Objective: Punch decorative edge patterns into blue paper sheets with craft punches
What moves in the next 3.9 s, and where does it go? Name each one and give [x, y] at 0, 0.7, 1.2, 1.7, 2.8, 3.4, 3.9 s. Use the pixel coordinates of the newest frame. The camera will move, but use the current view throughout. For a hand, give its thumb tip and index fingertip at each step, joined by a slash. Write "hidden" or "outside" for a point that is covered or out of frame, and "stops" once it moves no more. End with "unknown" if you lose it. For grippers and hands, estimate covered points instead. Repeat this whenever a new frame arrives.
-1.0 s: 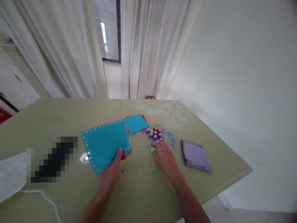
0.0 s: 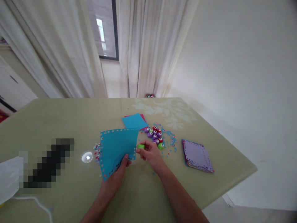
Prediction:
green craft punch: [141, 147] [141, 147] [140, 148] [139, 149] [136, 152] [134, 152] hidden
purple craft punch: [157, 142] [157, 142] [157, 142] [157, 142] [157, 142] [147, 147] [145, 143]
right hand: [135, 149]/[139, 147] [134, 152]/[138, 147] [135, 152]/[136, 146] [136, 151]/[136, 148] [136, 158]/[132, 149] [148, 151]/[145, 149] [138, 148]/[142, 143]

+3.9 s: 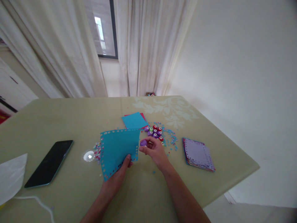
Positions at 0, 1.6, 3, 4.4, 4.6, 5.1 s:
purple craft punch: [143, 143] [145, 145] [144, 142] [146, 146] [141, 152] [141, 153]
green craft punch: [162, 144] [162, 144] [162, 144] [162, 144] [162, 144] [160, 150]
right hand: [138, 148]/[142, 143] [141, 147]/[140, 142] [138, 146]/[142, 139] [144, 149]/[143, 141] [141, 153]/[141, 150] [163, 153]/[158, 149]

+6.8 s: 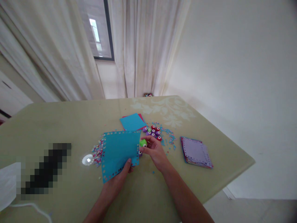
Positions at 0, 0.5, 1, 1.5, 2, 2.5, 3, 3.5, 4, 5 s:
blue paper sheet with punched edges: [121, 152] [121, 153] [125, 154] [125, 155] [125, 155] [125, 156] [120, 153] [119, 151] [123, 153] [125, 153]
green craft punch: [143, 143] [143, 144] [144, 144] [143, 145] [143, 145] [143, 147] [150, 142] [142, 147] stops
red craft punch: [159, 138] [159, 138] [159, 138] [159, 138] [159, 138] [159, 138] [159, 138] [158, 139] [150, 140] [145, 141]
right hand: [138, 150]/[141, 139] [138, 150]/[141, 139] [142, 146]/[143, 141] [141, 148]/[140, 142] [140, 147]/[140, 142] [140, 150]/[141, 144] [146, 146]/[146, 137] [158, 141]/[156, 137] [151, 136]/[147, 137] [144, 141]/[144, 137]

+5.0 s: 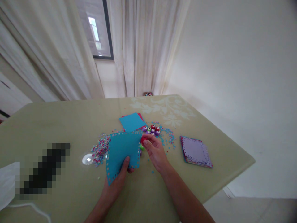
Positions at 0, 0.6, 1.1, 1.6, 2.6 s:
blue paper sheet with punched edges: [124, 153] [126, 155] [128, 155] [124, 155] [118, 152]
red craft punch: [144, 141] [143, 143] [144, 144] [141, 146] [146, 145]
right hand: [144, 140]/[143, 136] [144, 141]/[145, 137] [142, 143]/[145, 138] [139, 146]/[143, 138] [153, 138]/[148, 133]

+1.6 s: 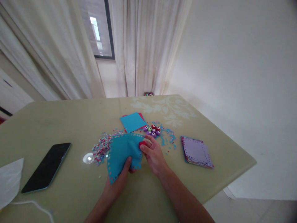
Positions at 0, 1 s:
blue paper sheet with punched edges: [125, 154] [119, 152]
right hand: [140, 146]/[144, 137] [153, 138]/[149, 133]

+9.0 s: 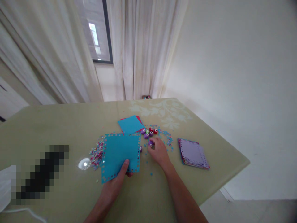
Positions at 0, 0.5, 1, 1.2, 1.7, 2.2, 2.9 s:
blue paper sheet with punched edges: [121, 154] [132, 156] [129, 155] [130, 154] [131, 149] [127, 148] [131, 168]
left hand: [128, 159]/[127, 172] [124, 156]/[119, 162] [119, 163]/[115, 174] [114, 162]/[115, 162] [127, 160]/[122, 150] [118, 162]/[121, 157] [123, 157]/[124, 155]
right hand: [150, 145]/[148, 140] [144, 147]/[145, 137] [143, 145]/[147, 139] [142, 146]/[146, 140] [143, 147]/[150, 139] [144, 144]/[144, 145] [131, 165]/[129, 158]

